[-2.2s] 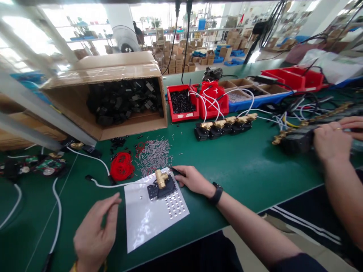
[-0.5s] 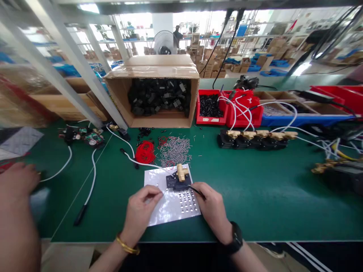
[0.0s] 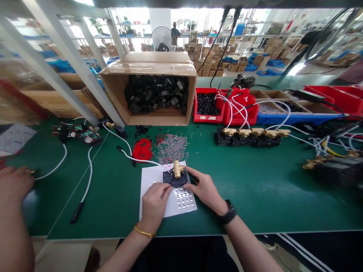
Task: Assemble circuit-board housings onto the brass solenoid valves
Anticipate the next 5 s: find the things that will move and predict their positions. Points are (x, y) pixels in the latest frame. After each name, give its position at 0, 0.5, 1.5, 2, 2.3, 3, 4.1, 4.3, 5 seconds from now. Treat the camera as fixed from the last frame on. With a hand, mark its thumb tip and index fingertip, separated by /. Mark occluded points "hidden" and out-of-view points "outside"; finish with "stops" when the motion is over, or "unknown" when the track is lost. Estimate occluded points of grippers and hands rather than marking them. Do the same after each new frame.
brass valve with closed black housing and white cable: (176, 176) (176, 176) hidden hidden hidden (262, 162) stops
brass valve with green circuit board and white cable: (89, 136) (89, 136) (89, 136) (89, 136) (89, 136) (106, 156) (159, 190) (161, 188) (166, 210)
black tweezers: (192, 176) (193, 175) hidden hidden hidden hidden (211, 186) (210, 191) (197, 186)
left hand: (169, 188)/(170, 189) (166, 185)/(159, 185) (123, 154)/(135, 155) (210, 153)/(200, 122) (107, 150)/(91, 143) (82, 164)/(88, 149) (164, 203)/(151, 180) (165, 197)/(150, 177) (168, 215)/(174, 195)

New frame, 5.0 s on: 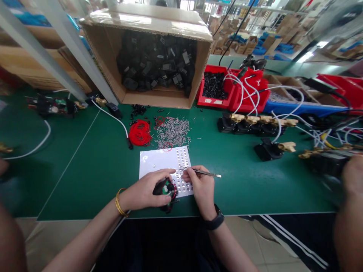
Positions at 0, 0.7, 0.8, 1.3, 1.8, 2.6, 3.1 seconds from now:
brass valve with green circuit board and white cable: (166, 192) (165, 189) (162, 190) (163, 173) stops
black tweezers: (201, 172) (201, 173) (200, 173) (203, 169) (193, 175) stops
left hand: (171, 199)/(176, 180) (169, 202)/(174, 173) (167, 206)/(168, 177) (168, 191)/(157, 163) (169, 189)/(160, 166) (169, 188)/(160, 165) (168, 187)/(154, 161)
right hand: (189, 167)/(190, 170) (187, 168)/(189, 171) (187, 169)/(190, 171) (199, 167)/(199, 168) (183, 172)/(186, 173) (181, 175)/(183, 175) (180, 173)/(183, 174)

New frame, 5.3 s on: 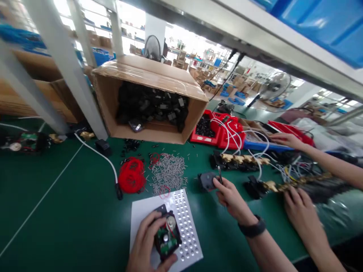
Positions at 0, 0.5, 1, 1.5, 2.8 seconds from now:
brass valve with green circuit board and white cable: hidden (164, 226) (185, 238) (169, 236) (182, 230)
black tweezers: (220, 178) hidden hidden hidden (207, 242)
black plastic housing cover: (208, 181) (215, 204) (197, 239) (177, 234) (185, 229)
right hand: (213, 178)/(210, 179) (213, 208)/(217, 191) (198, 237)/(190, 217) unknown

